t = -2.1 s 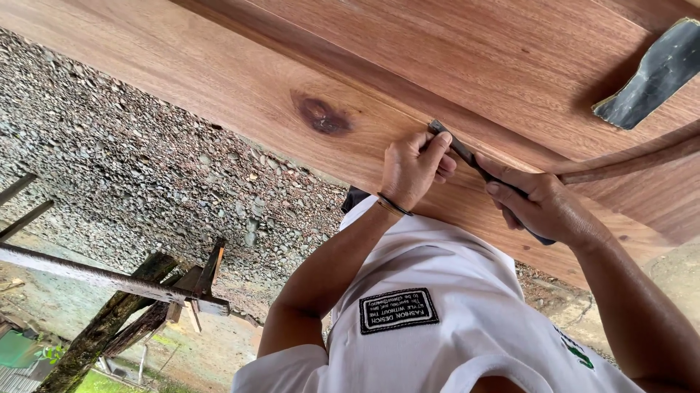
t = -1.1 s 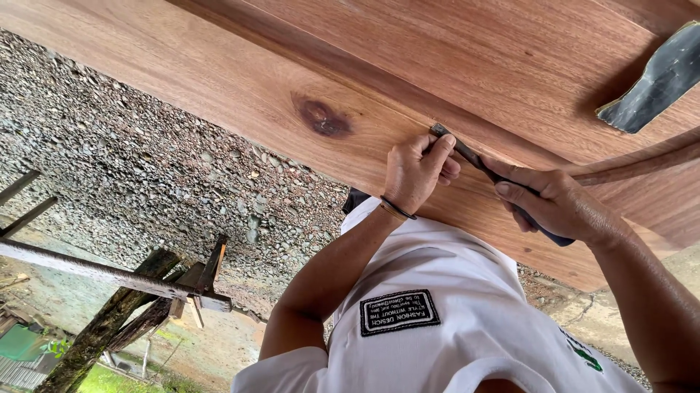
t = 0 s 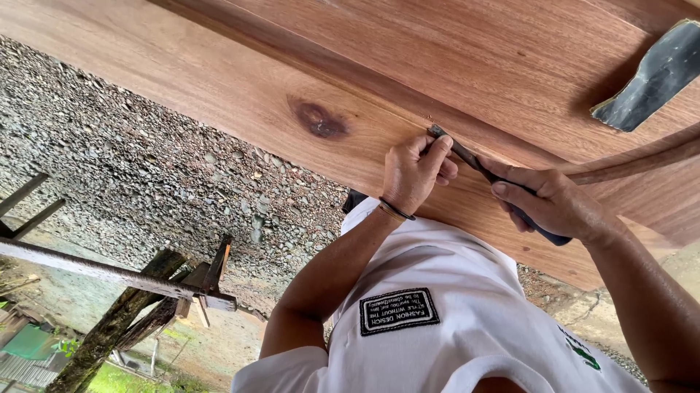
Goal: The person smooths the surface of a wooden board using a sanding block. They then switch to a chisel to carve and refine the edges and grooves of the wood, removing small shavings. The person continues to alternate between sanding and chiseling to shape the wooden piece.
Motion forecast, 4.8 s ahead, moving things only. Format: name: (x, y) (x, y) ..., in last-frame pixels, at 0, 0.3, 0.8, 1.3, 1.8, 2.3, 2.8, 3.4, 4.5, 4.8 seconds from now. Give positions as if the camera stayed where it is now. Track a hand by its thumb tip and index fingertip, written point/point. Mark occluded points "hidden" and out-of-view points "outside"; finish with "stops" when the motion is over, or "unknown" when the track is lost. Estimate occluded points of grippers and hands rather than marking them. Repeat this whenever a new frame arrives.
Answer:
chisel with dark handle: (498, 181) (499, 181) (501, 181) (480, 173) (552, 190) (507, 200) (507, 193) (503, 190) (493, 182) (499, 186)
left hand: (448, 138)/(451, 158) (446, 137)/(452, 155) (447, 137)/(450, 158) (428, 132)/(435, 143) (454, 171)/(445, 130) (472, 156)/(473, 174) (467, 146)/(466, 168) (460, 145)/(461, 163) (450, 138)/(454, 158) (454, 141)/(456, 159)
right hand: (499, 190)/(479, 158) (500, 188)/(479, 158) (502, 188)/(481, 157) (480, 182)/(461, 151) (555, 202)/(540, 163) (512, 208)/(493, 175) (509, 200)/(491, 167) (504, 196)/(485, 162) (496, 190)/(478, 158) (499, 191)/(480, 159)

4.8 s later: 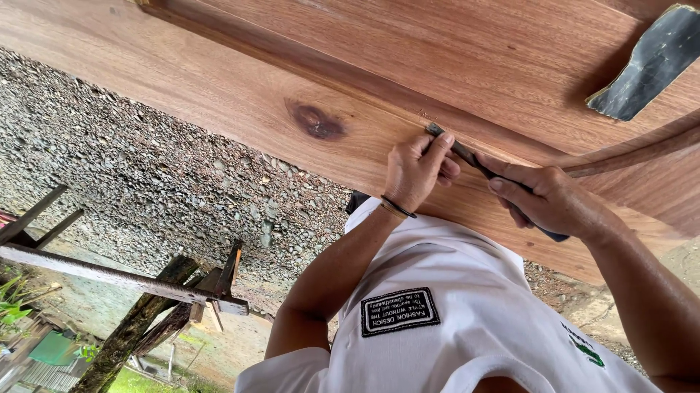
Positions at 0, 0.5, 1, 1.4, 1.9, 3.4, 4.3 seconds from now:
chisel with dark handle: (495, 179) (494, 177) (501, 177) (481, 168) (379, 138) (354, 101) (364, 103)
left hand: (449, 136)/(452, 154) (449, 135)/(452, 154) (452, 134)/(456, 152) (428, 121)/(441, 150) (375, 135)/(372, 143) (360, 103)/(356, 106) (369, 103)/(363, 107)
right hand: (496, 185)/(477, 153) (498, 184)/(475, 155) (502, 183)/(480, 153) (482, 174)/(462, 147) (403, 160)/(395, 147) (403, 110)/(388, 119) (411, 113)/(396, 121)

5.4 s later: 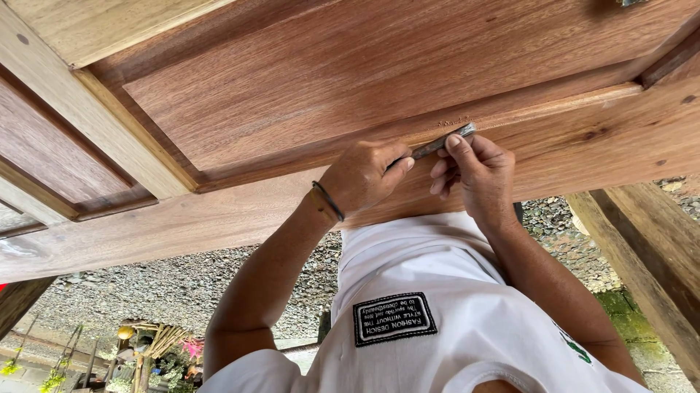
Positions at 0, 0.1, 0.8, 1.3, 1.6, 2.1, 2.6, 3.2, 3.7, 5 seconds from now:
chisel with dark handle: (402, 159) (388, 164) (385, 165) (399, 162) (411, 158) (383, 165) (374, 167) (381, 165) stops
left hand: (406, 163)/(406, 163) (395, 168)/(394, 168) (390, 168)/(386, 173) (404, 164)/(394, 169) (414, 160)/(407, 165) (389, 171)/(384, 174) (379, 172)/(375, 174) (384, 170)/(380, 172) (392, 168)/(388, 170) (389, 167)/(388, 166)
right hand: (449, 138)/(440, 153) (437, 140)/(429, 156) (431, 143)/(423, 159) (445, 140)/(436, 154) (456, 138)/(447, 152) (429, 143)/(421, 160) (417, 145)/(410, 161) (426, 143)/(418, 159) (433, 142)/(425, 158) (429, 140)/(420, 161)

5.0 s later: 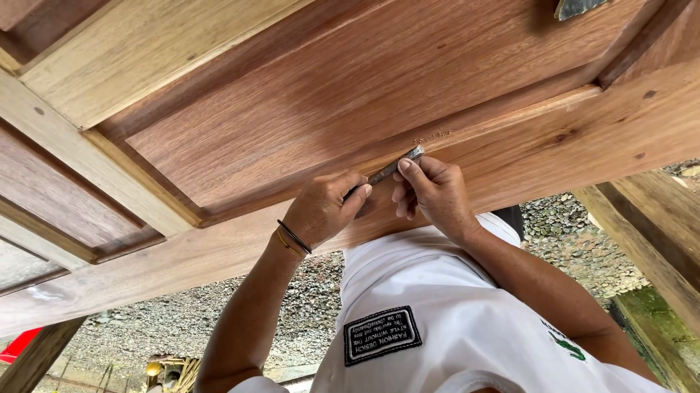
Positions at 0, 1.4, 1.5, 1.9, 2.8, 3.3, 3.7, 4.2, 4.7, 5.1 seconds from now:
chisel with dark handle: (362, 184) (384, 177) (377, 179) (374, 182) (377, 181) (361, 188) (372, 182) (375, 181) (383, 177) (359, 186)
left hand: (366, 189)/(365, 188) (384, 180)/(382, 183) (378, 184)/(376, 186) (374, 186)/(372, 189) (380, 183)/(376, 187) (367, 189)/(363, 192) (374, 186)/(370, 190) (378, 183)/(373, 188) (385, 180)/(382, 181) (364, 190)/(360, 190)
right hand: (401, 160)/(396, 180) (424, 154)/(416, 169) (415, 157)/(408, 173) (413, 159)/(406, 175) (418, 156)/(411, 171) (402, 164)/(396, 179) (412, 160)/(404, 176) (416, 157)/(409, 173) (425, 155)/(416, 170) (399, 164)/(393, 182)

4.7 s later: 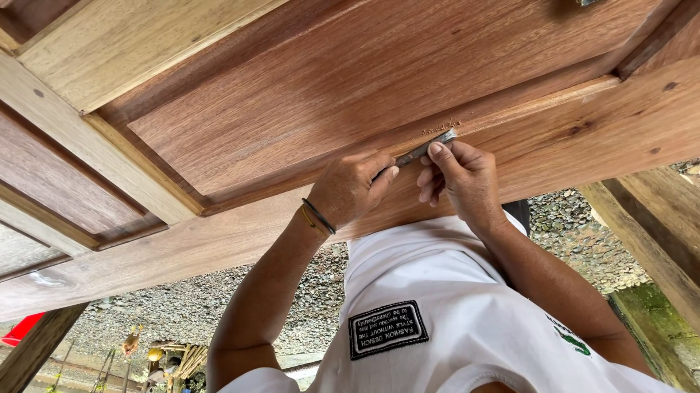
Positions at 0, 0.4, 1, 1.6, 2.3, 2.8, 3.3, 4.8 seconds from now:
chisel with dark handle: (389, 167) (365, 176) (365, 177) (390, 164) (405, 158) (390, 156) (396, 156) (470, 137)
left hand: (392, 170)/(389, 171) (370, 180)/(366, 180) (367, 180)/(361, 184) (394, 167)/(389, 169) (410, 164)/(403, 164) (394, 161)/(389, 158) (399, 160)/(399, 155) (478, 139)/(468, 142)
right hand: (433, 144)/(424, 161) (406, 154)/(400, 172) (406, 156)/(398, 172) (434, 145)/(425, 160) (451, 140)/(440, 157) (461, 150)/(455, 163) (479, 156)/(471, 166) (649, 120)/(624, 129)

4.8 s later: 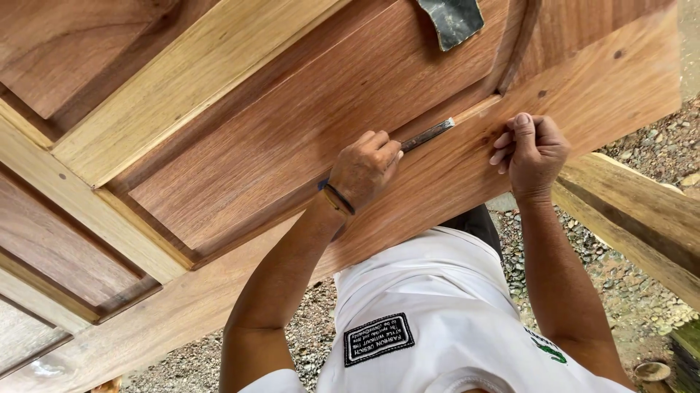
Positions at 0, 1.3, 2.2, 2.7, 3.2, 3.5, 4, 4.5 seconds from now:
chisel with dark handle: (392, 153) (439, 129) (579, 165) (564, 170) (487, 161) stops
left hand: (399, 154)/(391, 157) (444, 135)/(437, 136) (525, 138)/(509, 88) (511, 134)/(507, 96) (500, 126)/(501, 93) stops
right hand: (523, 116)/(511, 127) (528, 116)/(515, 125) (568, 189)/(571, 165) (556, 190)/(560, 165) (486, 177)/(497, 147) (481, 175)/(494, 144) stops

